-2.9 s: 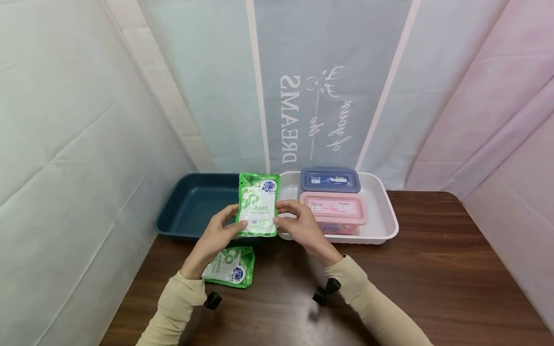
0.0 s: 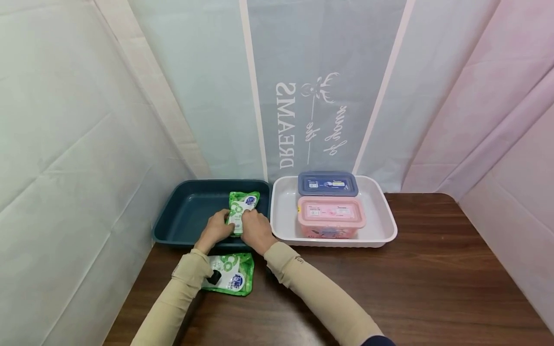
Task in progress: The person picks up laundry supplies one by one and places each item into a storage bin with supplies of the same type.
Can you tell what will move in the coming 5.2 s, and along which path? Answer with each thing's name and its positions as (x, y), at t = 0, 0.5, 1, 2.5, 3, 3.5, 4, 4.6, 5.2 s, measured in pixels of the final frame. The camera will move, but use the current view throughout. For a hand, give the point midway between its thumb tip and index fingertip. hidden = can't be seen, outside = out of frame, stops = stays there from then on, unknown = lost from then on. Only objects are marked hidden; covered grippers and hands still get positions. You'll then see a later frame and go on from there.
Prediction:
green and white detergent pouch: (224, 273) (224, 273) (224, 273) (224, 273) (224, 274) (228, 278) (232, 283) (233, 287) (234, 290)
left hand: (233, 218) (234, 220) (233, 216) (229, 264) (232, 278) (232, 275) (233, 278) (230, 281) (227, 286)
right hand: (246, 228) (248, 226) (245, 232) (235, 286) (242, 290) (253, 295) (259, 291) (260, 274) (260, 275)

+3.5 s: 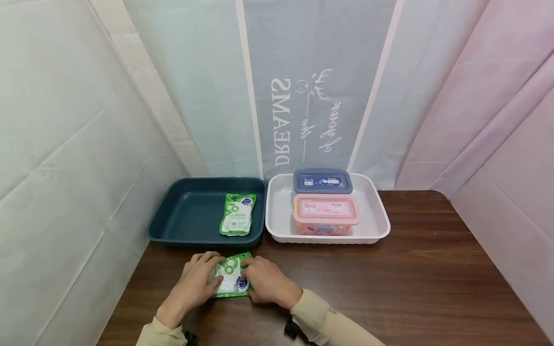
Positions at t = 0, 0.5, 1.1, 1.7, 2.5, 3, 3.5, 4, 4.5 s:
green and white detergent pouch: (222, 276) (226, 281) (228, 285) (228, 288) (226, 288) (230, 282) (230, 281) (227, 285) (223, 278)
left hand: (226, 272) (227, 276) (224, 278) (222, 283) (219, 286) (219, 284) (217, 287) (214, 289) (210, 282)
right hand: (248, 292) (254, 289) (255, 271) (255, 272) (244, 283) (243, 277) (244, 276) (242, 279) (237, 277)

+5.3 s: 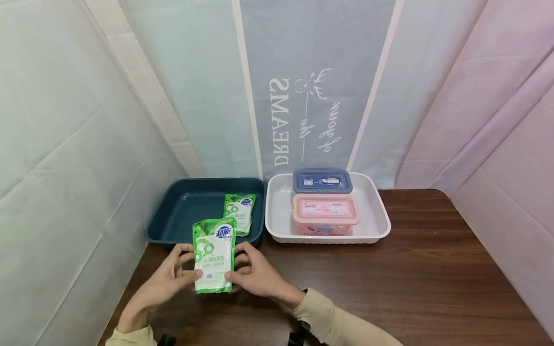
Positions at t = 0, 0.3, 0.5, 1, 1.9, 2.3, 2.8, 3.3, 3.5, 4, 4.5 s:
green and white detergent pouch: (214, 256) (209, 247) (206, 241) (202, 229) (195, 213) (194, 208) (196, 209) (199, 213) (200, 213) (199, 215) (199, 218)
left hand: (199, 261) (194, 253) (192, 247) (186, 234) (181, 217) (181, 213) (184, 213) (186, 216) (187, 217) (187, 218) (187, 222)
right hand: (228, 268) (224, 258) (222, 253) (217, 241) (208, 228) (208, 225) (211, 225) (210, 226) (212, 225) (212, 230) (212, 231)

